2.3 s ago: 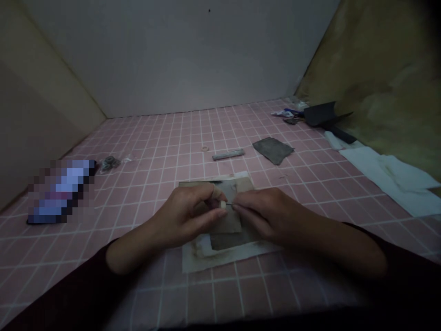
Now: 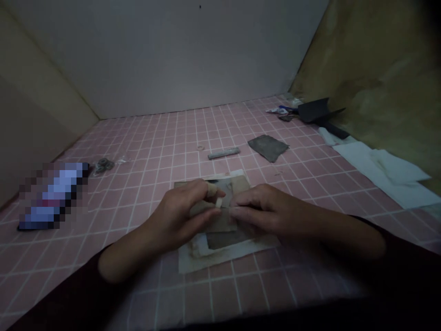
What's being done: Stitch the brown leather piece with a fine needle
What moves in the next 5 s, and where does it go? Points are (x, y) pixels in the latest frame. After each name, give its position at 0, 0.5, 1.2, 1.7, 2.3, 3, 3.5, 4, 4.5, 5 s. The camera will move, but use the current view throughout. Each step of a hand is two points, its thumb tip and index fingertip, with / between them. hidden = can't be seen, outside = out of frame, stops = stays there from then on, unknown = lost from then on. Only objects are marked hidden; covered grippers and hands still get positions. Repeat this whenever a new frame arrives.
fine metal needle tool: (226, 208) (226, 208) (228, 209) (227, 200) (226, 196) (226, 198) (227, 199) (227, 208) (226, 207) (226, 197)
right hand: (233, 213)/(251, 229) (236, 212)/(247, 225) (234, 212)/(248, 226) (237, 208)/(242, 217) (238, 207)/(239, 213) (239, 207)/(240, 214) (239, 207)/(241, 214) (235, 211)/(249, 227) (235, 212)/(248, 227) (239, 206)/(238, 212)

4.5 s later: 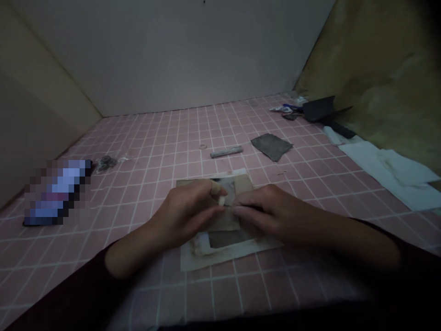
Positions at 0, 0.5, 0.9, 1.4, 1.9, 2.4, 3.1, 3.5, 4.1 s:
fine metal needle tool: (229, 206) (229, 196) (230, 205) (229, 201) (229, 203) (230, 207) (231, 208) (229, 199) (230, 206)
left hand: (223, 208)/(225, 198) (224, 205)/(221, 202) (220, 208)/(226, 197) (220, 206)/(222, 198) (224, 210)/(218, 208) (222, 210)/(225, 199) (222, 211)/(227, 202) (224, 206)/(218, 208) (222, 209)/(227, 200)
right hand: (238, 211)/(250, 227) (241, 205)/(241, 211) (237, 212)/(256, 233) (241, 208)/(244, 217) (242, 210)/(241, 216) (237, 215)/(253, 234) (237, 215)/(258, 235) (242, 207)/(239, 211) (236, 211)/(250, 228)

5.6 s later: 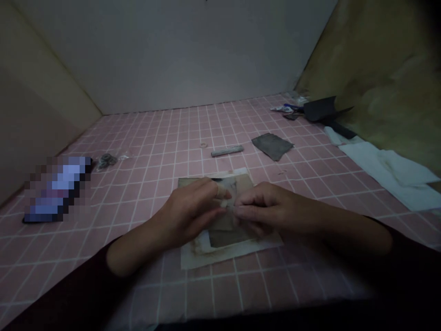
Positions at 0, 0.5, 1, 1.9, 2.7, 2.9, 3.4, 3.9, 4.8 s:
small white ring-like piece: (224, 203) (223, 200) (220, 197) (226, 205) (223, 200) (225, 202) (223, 198) (215, 188) (197, 170)
fine metal needle tool: (232, 207) (229, 205) (229, 198) (232, 209) (232, 199) (232, 206) (230, 198) (228, 197) (237, 199)
brown leather piece: (222, 222) (222, 222) (222, 222) (222, 222) (222, 222) (222, 222) (222, 222) (222, 222) (209, 211)
left hand: (223, 211)/(228, 202) (224, 209)/(224, 201) (225, 204)/(222, 203) (225, 212)/(228, 203) (225, 207)/(225, 204) (225, 210)/(228, 203) (224, 205)/(224, 205) (217, 196)/(219, 188) (200, 175)/(203, 168)
right hand: (237, 213)/(258, 233) (238, 210)/(247, 223) (241, 207)/(242, 213) (238, 215)/(257, 231) (244, 208)/(240, 211) (240, 212)/(249, 224) (238, 207)/(244, 216) (237, 213)/(241, 216) (251, 224)/(256, 231)

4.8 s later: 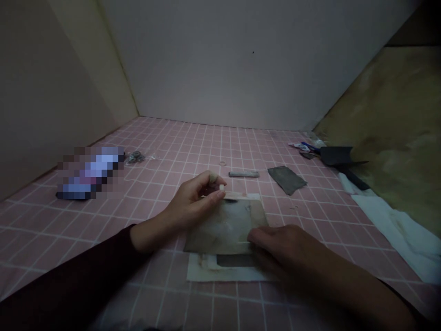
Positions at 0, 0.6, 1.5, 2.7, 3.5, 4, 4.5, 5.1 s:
small white ring-like piece: (222, 188) (226, 193) (238, 219) (235, 212) stops
fine metal needle tool: (252, 224) (258, 227) (242, 230) (242, 214) (241, 222) stops
brown leather piece: (222, 227) (229, 239) stops
left hand: (225, 193)/(226, 187) (228, 200)/(230, 194) (239, 230)/(242, 219) (239, 219)/(239, 217) (237, 224)/(238, 219) (237, 224)/(238, 218) (239, 221)/(237, 217) (237, 221)/(238, 214)
right hand: (259, 251)/(264, 258) (267, 237)/(269, 247) (244, 225)/(260, 245) (254, 225)/(257, 233) (252, 229)/(258, 240) (251, 228)/(254, 238) (253, 227)/(251, 233) (250, 226)/(251, 238)

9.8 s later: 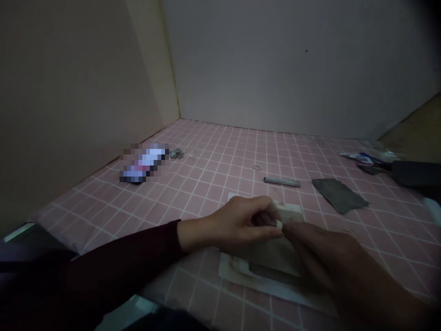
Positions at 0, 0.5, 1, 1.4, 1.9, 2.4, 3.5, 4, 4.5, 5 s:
small white ring-like piece: (279, 225) (279, 225) (278, 223) (278, 222) (278, 221) (276, 219) (274, 213) (275, 215) (276, 219) (277, 221)
left hand: (286, 237)/(280, 228) (285, 236)/(279, 228) (284, 233)/(277, 225) (284, 233)/(277, 228) (282, 228)/(278, 225) (281, 225)/(276, 223) (279, 219)/(273, 218) (280, 222)/(274, 221) (280, 225)/(273, 222) (282, 230)/(275, 224)
right hand: (294, 242)/(287, 249) (296, 243)/(285, 243) (296, 241)/(290, 248) (293, 240)/(288, 245) (299, 239)/(294, 245) (298, 240)/(295, 244) (299, 240)/(293, 242) (298, 241)/(291, 240) (296, 241)/(290, 240) (296, 242)/(291, 244)

